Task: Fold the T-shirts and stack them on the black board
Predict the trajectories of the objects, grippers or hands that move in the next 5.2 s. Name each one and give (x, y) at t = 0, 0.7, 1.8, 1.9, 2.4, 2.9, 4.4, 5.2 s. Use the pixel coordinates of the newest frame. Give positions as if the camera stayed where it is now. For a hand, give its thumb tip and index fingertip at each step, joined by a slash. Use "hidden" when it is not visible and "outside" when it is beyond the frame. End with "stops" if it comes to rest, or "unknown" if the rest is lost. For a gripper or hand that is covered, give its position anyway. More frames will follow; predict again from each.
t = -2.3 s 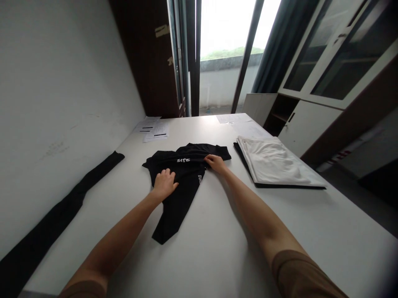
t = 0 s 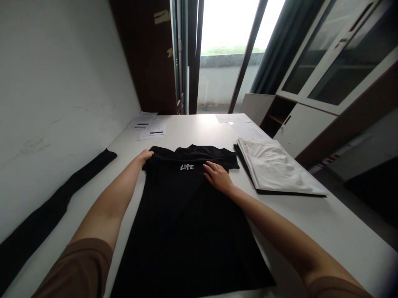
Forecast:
black T-shirt with white lettering: (188, 201) (184, 202) (177, 204) (177, 204) (181, 202) (178, 200) (182, 198) (180, 196)
left hand: (158, 155)/(156, 155) (141, 155)/(139, 151) (129, 160)/(126, 157) (137, 157)/(136, 152) (174, 157)/(168, 151) (175, 156)/(170, 149) (177, 153)/(174, 147) (206, 159)/(206, 152)
right hand: (206, 174)/(202, 165) (202, 202)/(198, 185) (220, 159)/(221, 156) (221, 158)/(220, 155) (225, 154)/(224, 151) (228, 162)/(227, 157) (233, 149)/(230, 147) (205, 195)/(202, 182)

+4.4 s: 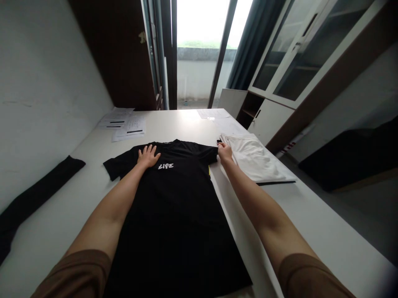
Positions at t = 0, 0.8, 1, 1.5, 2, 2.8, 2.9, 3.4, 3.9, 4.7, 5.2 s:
left hand: (160, 153)/(155, 146) (192, 157)/(191, 150) (193, 155)/(191, 148) (181, 150)/(182, 143) (150, 157)/(146, 151) (123, 161)/(119, 155) (118, 159)/(115, 155) (125, 187)/(128, 178) (122, 186)/(125, 177) (175, 268)/(185, 236) outside/(215, 262)
right hand: (217, 145)/(214, 142) (194, 197)/(190, 183) (199, 223)/(191, 203) (206, 263)/(192, 240) (181, 151)/(183, 145) (195, 149)/(194, 147) (197, 153)/(196, 151) (189, 170)/(187, 163) (187, 179)/(186, 169) (182, 181)/(182, 172) (183, 166)/(185, 159)

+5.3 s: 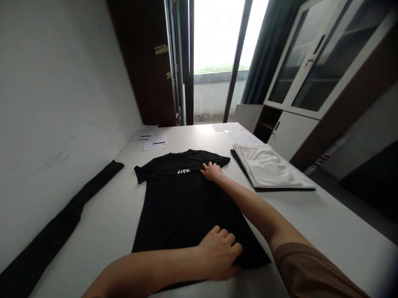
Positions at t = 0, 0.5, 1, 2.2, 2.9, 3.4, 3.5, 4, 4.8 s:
left hand: (242, 271)/(234, 250) (238, 271)/(235, 266) (185, 178)/(181, 172) (177, 171)/(171, 164) (183, 191)/(184, 180) (171, 212)/(174, 195) (165, 215)/(167, 198) (144, 228)/(149, 210) (188, 182)/(188, 174)

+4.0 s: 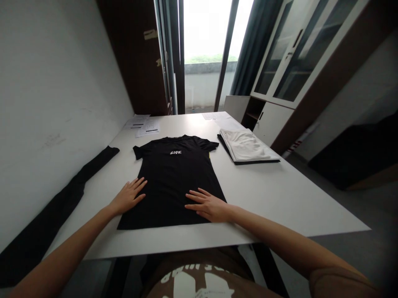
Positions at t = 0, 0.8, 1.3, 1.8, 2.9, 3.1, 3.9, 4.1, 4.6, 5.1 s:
left hand: (144, 194)/(147, 182) (180, 160)/(180, 154) (173, 162)/(172, 156) (176, 164)/(175, 157) (176, 154)/(173, 149) (171, 154)/(168, 150) (175, 152)/(173, 148) (169, 151)/(165, 147) (166, 149)/(162, 145) (173, 146)/(170, 142)
right hand: (198, 213)/(185, 207) (189, 165)/(187, 159) (192, 168)/(190, 162) (192, 169)/(190, 162) (189, 170)/(188, 163) (190, 169)/(188, 163) (176, 153)/(178, 148) (184, 152)/(186, 146) (189, 149)/(192, 145) (182, 145)/(183, 140)

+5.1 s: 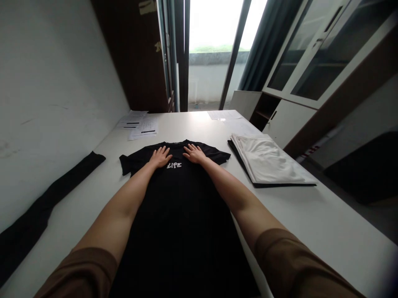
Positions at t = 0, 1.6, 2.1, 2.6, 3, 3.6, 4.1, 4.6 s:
black T-shirt with white lettering: (176, 198) (173, 199) (173, 199) (173, 200) (174, 199) (171, 208) stops
left hand: (172, 156)/(169, 149) (132, 161)/(130, 161) (136, 163)/(131, 164) (126, 163)/(123, 163) (175, 181)/(178, 178) (245, 295)/(245, 285) (244, 286)/(249, 279) (239, 290)/(249, 276)
right hand: (183, 155)/(184, 148) (221, 147)/(221, 150) unknown

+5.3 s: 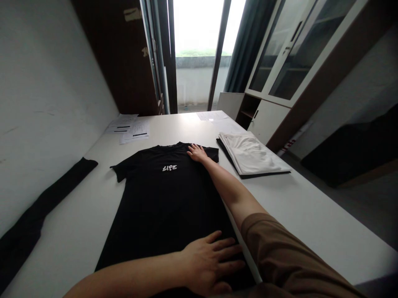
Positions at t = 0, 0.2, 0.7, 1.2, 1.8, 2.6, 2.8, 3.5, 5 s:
left hand: (234, 295)/(248, 265) outside/(248, 266) (233, 284)/(242, 254) (151, 169)/(149, 163) (135, 167)/(128, 163) (135, 171)/(129, 165) (133, 170)/(127, 165) (146, 176)/(143, 168) (198, 235)/(201, 211)
right hand: (187, 153)/(188, 147) (188, 151)/(188, 146) (203, 155)/(210, 150) (212, 155)/(216, 151) (214, 153)/(215, 152) (218, 152)/(217, 148) (214, 151)/(213, 147) (185, 173)/(181, 167) (199, 161)/(199, 156)

